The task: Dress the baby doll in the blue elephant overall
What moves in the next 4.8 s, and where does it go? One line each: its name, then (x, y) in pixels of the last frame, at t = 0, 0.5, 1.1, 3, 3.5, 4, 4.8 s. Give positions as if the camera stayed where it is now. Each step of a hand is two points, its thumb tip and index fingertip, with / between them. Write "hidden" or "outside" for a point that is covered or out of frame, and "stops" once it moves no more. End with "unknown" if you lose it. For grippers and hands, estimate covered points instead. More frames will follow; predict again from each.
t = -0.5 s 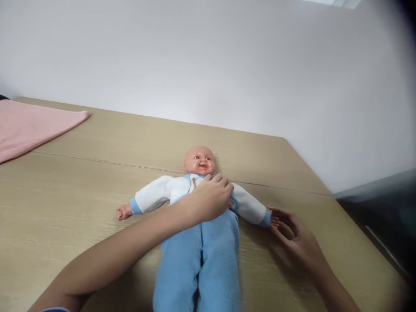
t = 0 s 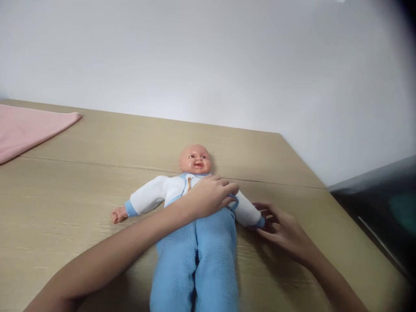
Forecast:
left hand: (235, 200)/(232, 195) (239, 209)/(239, 205) (241, 194)/(228, 192) (208, 184)/(218, 182) (217, 193)/(215, 182) (166, 208)/(165, 212) (167, 210)/(172, 199)
right hand: (251, 222)/(253, 207) (226, 203)/(234, 195) (234, 208)/(232, 209) (238, 218)/(223, 186) (246, 208)/(239, 191) (232, 206)/(231, 211) (248, 216)/(253, 195)

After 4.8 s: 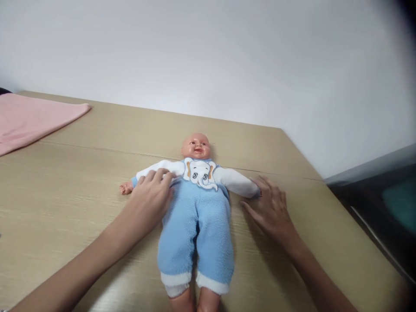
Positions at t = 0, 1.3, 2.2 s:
baby doll: (196, 194) (191, 186) (174, 172)
blue elephant overall: (196, 213) (187, 211) (170, 207)
left hand: (171, 187)/(176, 179) (203, 153)/(198, 150) (161, 137)/(175, 146)
right hand: (245, 197)/(250, 179) (216, 191)/(214, 184) (183, 165)/(180, 177)

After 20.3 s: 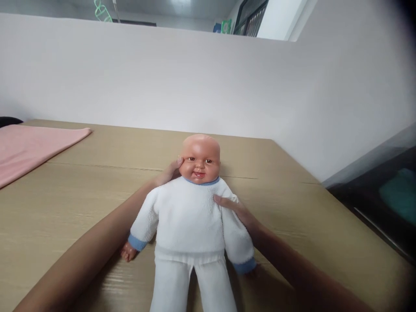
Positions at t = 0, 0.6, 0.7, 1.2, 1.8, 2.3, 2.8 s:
baby doll: (192, 230) (194, 199) stops
left hand: (182, 157)/(200, 161) (186, 146)/(197, 150) (185, 147)/(197, 153) (186, 150)/(198, 156) (186, 151)/(194, 153) stops
right hand: (212, 195)/(207, 191) (220, 175)/(215, 185) (217, 175)/(212, 183) (218, 178)/(215, 174) stops

